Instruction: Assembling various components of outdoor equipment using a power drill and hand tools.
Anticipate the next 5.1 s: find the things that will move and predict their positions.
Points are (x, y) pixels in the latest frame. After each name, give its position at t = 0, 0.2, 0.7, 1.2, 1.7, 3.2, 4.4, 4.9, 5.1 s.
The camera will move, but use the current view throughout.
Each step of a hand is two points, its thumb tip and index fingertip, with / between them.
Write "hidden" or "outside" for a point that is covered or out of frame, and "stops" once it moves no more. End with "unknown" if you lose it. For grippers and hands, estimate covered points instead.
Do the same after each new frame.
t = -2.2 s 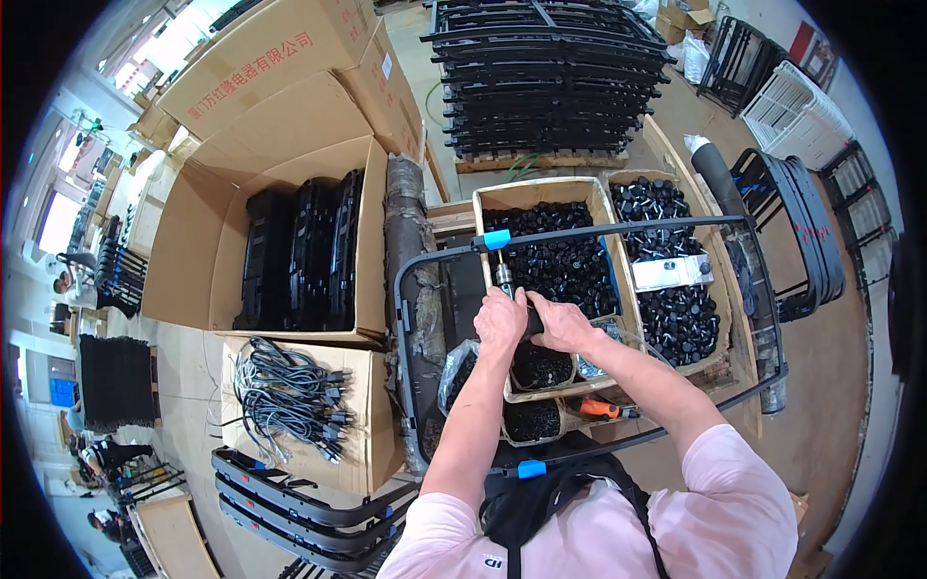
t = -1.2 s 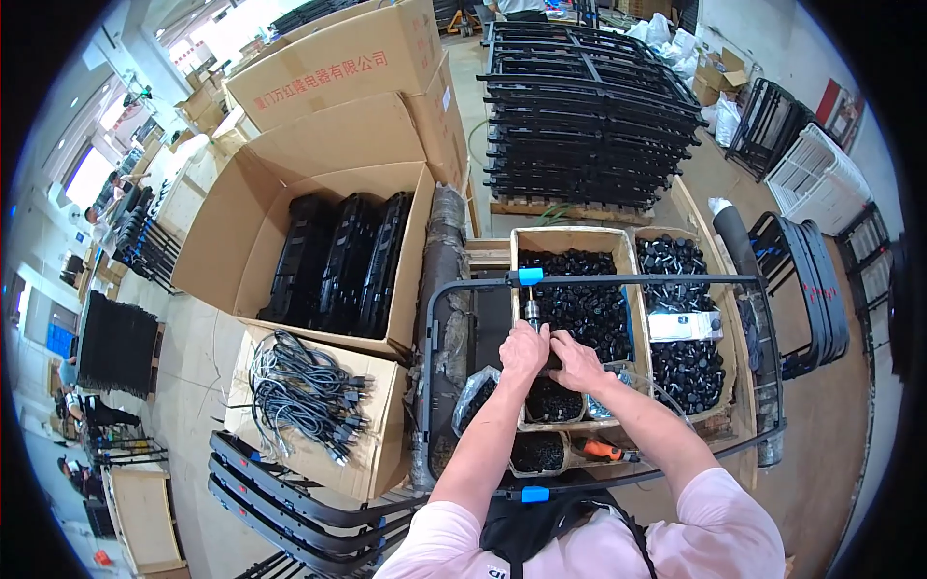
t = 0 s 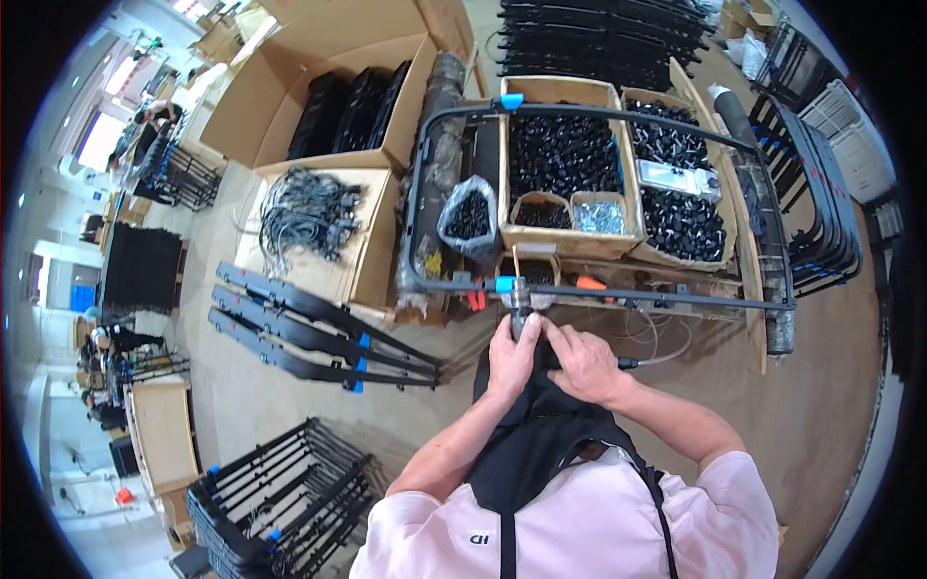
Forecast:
pneumatic power drill: (521, 316) (503, 358) (498, 340) (500, 331) (501, 329) (518, 331) (520, 332) (524, 364) (570, 375)
left hand: (534, 316)/(531, 321) (509, 362)/(514, 368) (498, 339)/(498, 352) (501, 332)/(498, 343) (503, 332)/(501, 342) (522, 334)/(517, 346) (525, 337)/(513, 343) (531, 365)/(520, 371) (575, 374)/(558, 375)
right hand: (556, 371)/(548, 319) (536, 412)/(526, 368) (511, 391)/(513, 350) (512, 387)/(520, 340) (511, 387)/(514, 364) (530, 392)/(541, 348) (534, 389)/(531, 362) (533, 413)/(537, 381) (564, 421)/(579, 386)

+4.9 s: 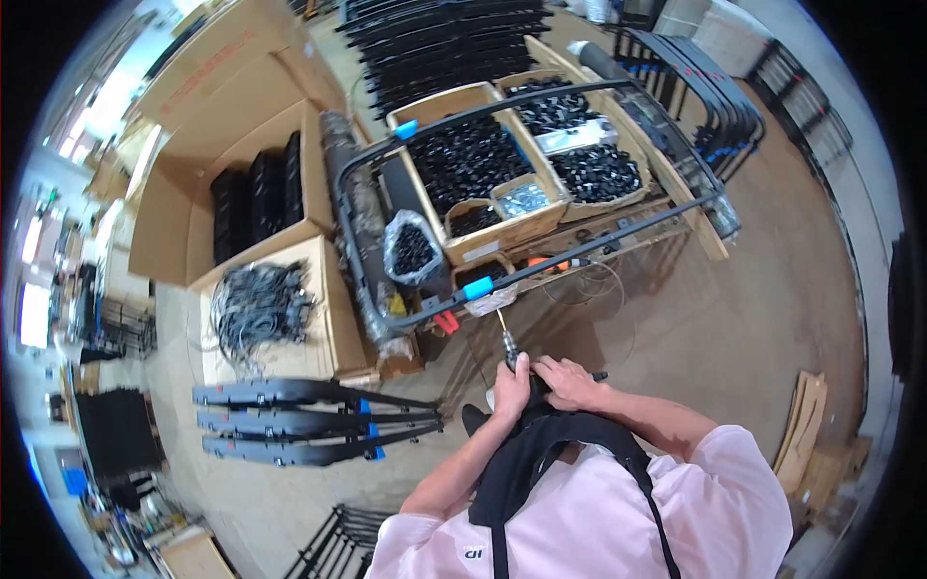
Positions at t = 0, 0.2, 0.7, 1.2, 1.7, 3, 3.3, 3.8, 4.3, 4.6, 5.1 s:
pneumatic power drill: (516, 359) (565, 341) (654, 236) (642, 227) hidden (652, 237) stops
black threaded knob: hidden hidden hidden hidden (590, 151) (612, 88) (609, 87) (619, 89) stops
black threaded knob: hidden hidden hidden hidden (606, 193) (700, 197) (725, 208) (719, 204) (719, 202) (717, 209) (718, 210)
left hand: (525, 353)/(517, 365) (567, 341)/(552, 351) (598, 208)/(592, 205) (558, 198)/(552, 195) (603, 145)/(597, 140) (620, 84)/(620, 81) (618, 82)/(616, 79) (617, 82)/(623, 81) stops
right hand: (549, 394)/(537, 364) (579, 385)/(576, 349) (647, 265)/(655, 245) (644, 252)/(648, 240) (608, 202)/(606, 204) (700, 203)/(698, 194) (724, 213)/(725, 205) (719, 210)/(720, 202) (716, 199)/(723, 204) (715, 206)/(728, 211) (727, 220)/(729, 214)

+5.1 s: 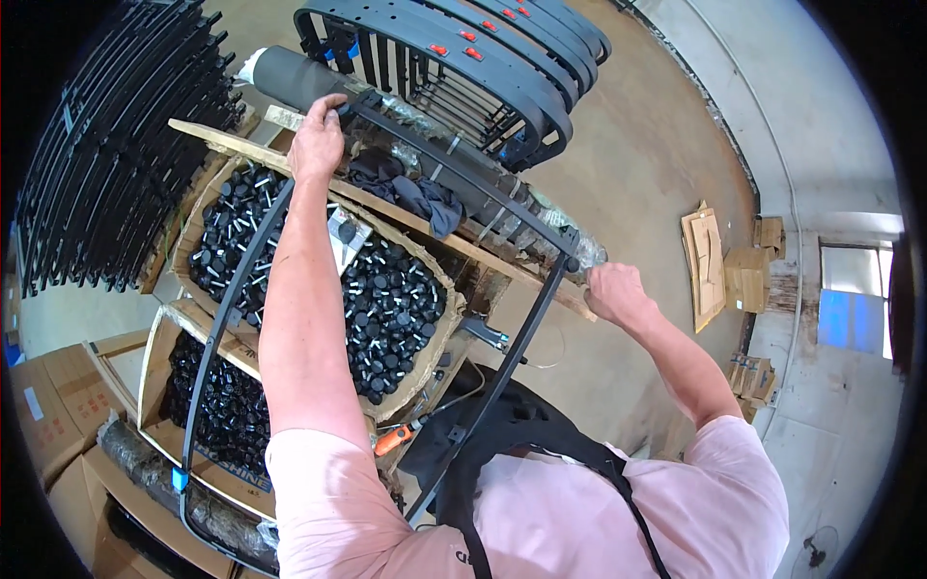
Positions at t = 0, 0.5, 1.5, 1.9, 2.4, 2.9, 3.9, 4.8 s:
black threaded knob: (342, 109) (350, 107) (348, 105) (366, 106) (376, 101) (350, 115) stops
black threaded knob: (572, 265) (574, 264) (569, 265) (563, 270) (572, 264) (568, 269) (564, 265) (563, 286)
black threaded knob: hidden hidden hidden hidden hidden hidden (215, 214) (371, 391)
left hand: (340, 108)/(343, 97) (340, 105)/(342, 92) (333, 112)/(287, 103) (357, 106)/(306, 81) (380, 99)/(351, 112) (287, 140)/(276, 143) (235, 221)/(229, 205) (368, 390)/(374, 379)
right hand: (590, 284)/(590, 266) (594, 280)/(591, 267) (567, 263)/(585, 258) (561, 267)/(578, 260) (574, 262)/(591, 257) (568, 260)/(584, 260) (564, 260)/(580, 256) (401, 398)/(382, 381)

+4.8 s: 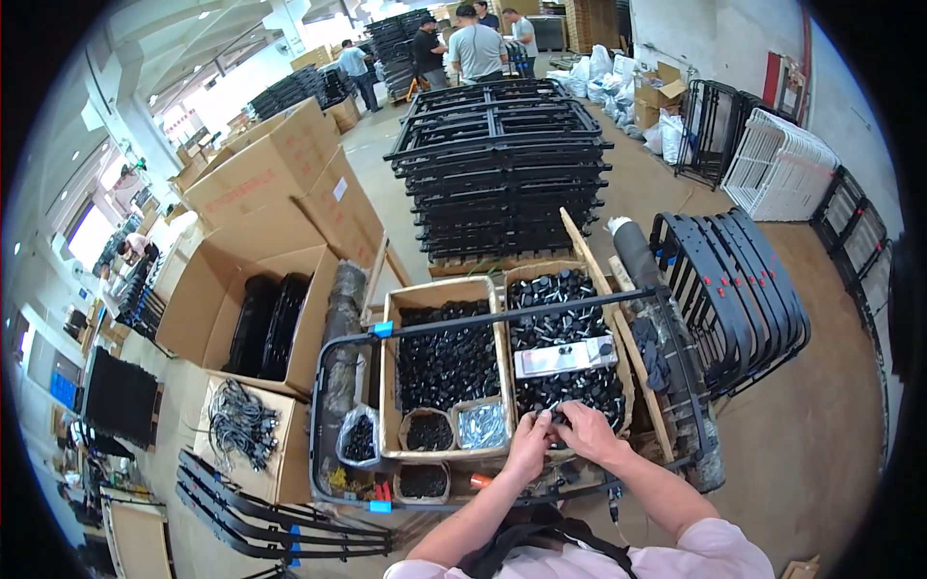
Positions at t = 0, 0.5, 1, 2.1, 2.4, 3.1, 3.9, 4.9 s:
black threaded knob: (542, 417) (449, 458) (437, 511) (506, 509) (504, 511) (518, 502) (532, 487) (538, 480)
black threaded knob: (561, 418) (593, 401) (564, 400) (502, 297) (496, 296) (498, 295) (501, 287) (516, 282)
left hand: (544, 412)/(549, 415) (449, 459)/(460, 448) (437, 516)/(445, 504) (512, 515)/(505, 498) (510, 518)/(503, 500) (524, 511)/(520, 492) (530, 499)/(536, 486) (537, 491)/(546, 474)
right hand: (559, 425)/(561, 408) (590, 402)/(592, 390) (556, 406)/(574, 407) (508, 302)/(498, 296) (495, 303)/(498, 294) (496, 297)/(505, 288) (503, 291)/(500, 283) (515, 278)/(511, 272)

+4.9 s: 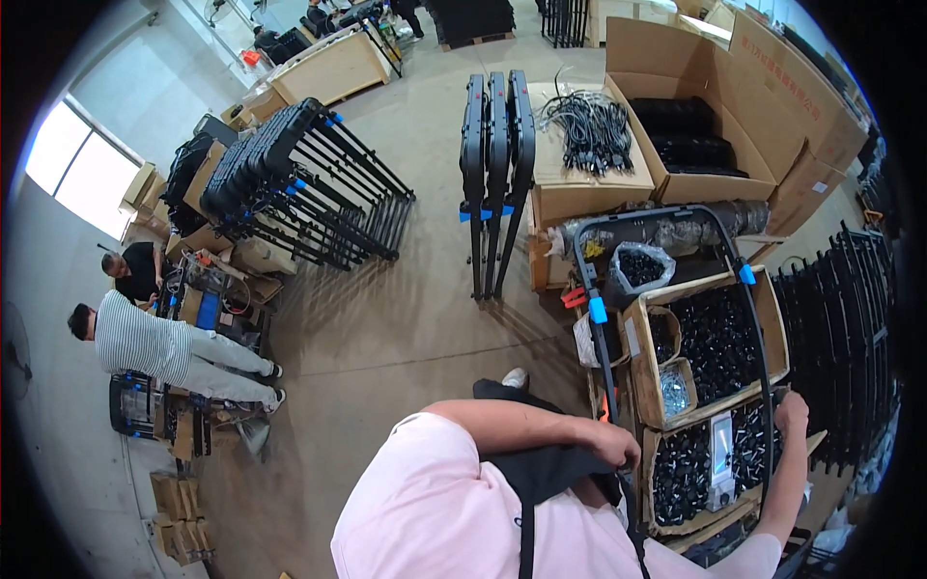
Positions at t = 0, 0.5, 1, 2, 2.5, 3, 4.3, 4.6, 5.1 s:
left hand: (619, 464)/(632, 468) (625, 472)/(638, 453) (625, 462)/(634, 466) (615, 469)/(631, 463) (626, 470)/(638, 457) (610, 437)/(637, 418) (407, 380)/(406, 381) (451, 347)/(454, 347) (435, 367)/(435, 369)
right hand: (783, 396)/(787, 390) (788, 387)/(786, 386) (788, 390)/(789, 389) (780, 393)/(783, 390) (771, 385)/(779, 379) (631, 466)/(642, 450) (659, 458)/(666, 480) (634, 477)/(661, 478) (646, 484)/(651, 492)

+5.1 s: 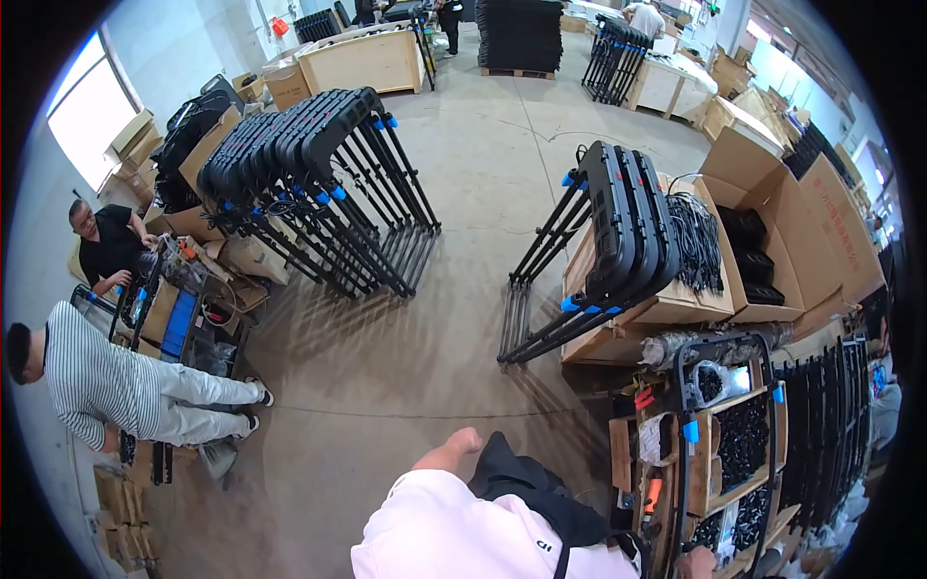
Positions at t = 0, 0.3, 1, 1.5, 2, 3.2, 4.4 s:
black power cable: hidden hidden hidden hidden hidden (688, 235) (738, 347)
left hand: (481, 440)/(476, 441) (487, 434)/(484, 432) (492, 435)/(488, 432) (485, 441)/(482, 441) (483, 431)/(479, 431) (699, 244)/(688, 238) (730, 351)/(720, 367)
right hand: (685, 560)/(686, 565) (689, 556)/(693, 556) (682, 559)/(691, 556) (676, 564)/(682, 563) (670, 548)/(681, 550) (666, 550)/(663, 556) (768, 336)/(762, 333)

